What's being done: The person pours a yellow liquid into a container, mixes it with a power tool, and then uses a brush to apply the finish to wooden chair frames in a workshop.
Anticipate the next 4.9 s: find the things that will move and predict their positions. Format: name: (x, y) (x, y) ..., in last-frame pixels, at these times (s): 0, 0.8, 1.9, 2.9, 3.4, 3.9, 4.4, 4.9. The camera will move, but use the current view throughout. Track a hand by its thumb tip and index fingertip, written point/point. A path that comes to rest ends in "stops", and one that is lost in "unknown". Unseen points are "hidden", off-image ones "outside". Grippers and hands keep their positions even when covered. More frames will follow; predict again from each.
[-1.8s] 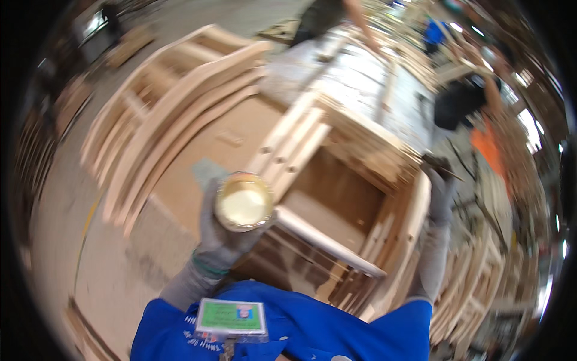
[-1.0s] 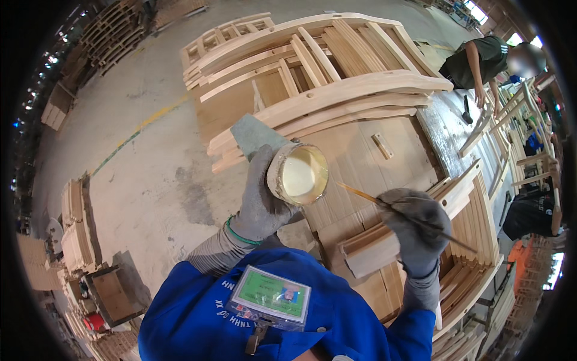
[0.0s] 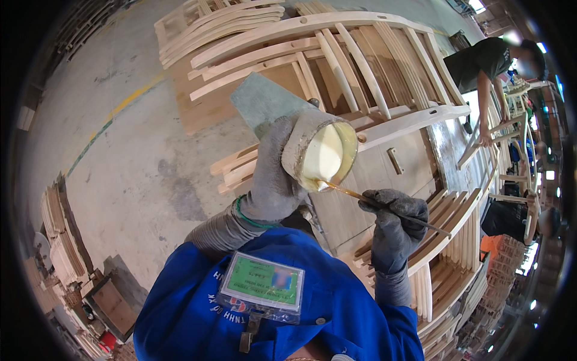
round cup of cream glue: (320, 151) (269, 131) (258, 133) (275, 149) (252, 139) (252, 121) (219, 109) (215, 106)
thin stick brush: (383, 208) (402, 152) (395, 141) (384, 193) (336, 222) (342, 97) outside outside
gray-green sandpaper sheet: (266, 104) (226, 101) (213, 104) (223, 108) (184, 114) (198, 95) (171, 97) (167, 96)
left hand: (332, 186)/(301, 118) (274, 151)/(240, 109) (270, 159)/(227, 112) (282, 176)/(246, 112) (276, 166)/(209, 119) (274, 137)/(237, 91) (180, 104)/(210, 91) (173, 103)/(204, 88)
right hand: (384, 215)/(397, 205) (388, 143)/(391, 144) (380, 138)/(385, 139) (371, 201)/(391, 186) (328, 240)/(338, 226) (360, 108)/(364, 97) outside outside

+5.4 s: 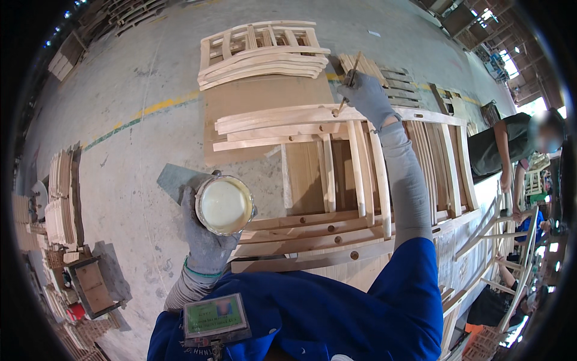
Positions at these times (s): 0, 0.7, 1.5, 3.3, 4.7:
round cup of cream glue: (224, 205) (224, 199) (255, 203) (224, 174) (308, 228)
thin stick brush: (350, 82) (378, 88) (343, 245) (443, 114) (386, 272)
gray-green sandpaper sheet: (180, 182) (178, 173) (187, 163) (185, 153) (257, 171)
left hand: (189, 196)/(215, 179) (182, 186)/(218, 167) (269, 226)/(222, 171) (190, 162)/(221, 145) (306, 253)/(286, 194)
right hand: (339, 86)/(347, 85) (362, 95)/(365, 90) (353, 249)/(361, 239) (436, 108)/(435, 109) (370, 281)/(385, 263)

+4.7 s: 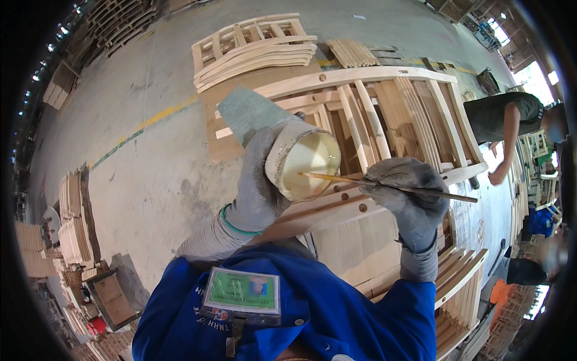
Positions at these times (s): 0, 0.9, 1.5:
round cup of cream glue: (304, 162) (319, 175) (304, 168)
thin stick brush: (388, 186) (389, 240) (484, 177)
gray-green sandpaper sheet: (250, 114) (252, 159) (262, 138)
left hand: (307, 193)/(277, 130) (337, 202)/(291, 141) (309, 184)/(277, 148)
right hand: (373, 199)/(384, 175) (396, 243)/(402, 234) (477, 170)/(474, 172)

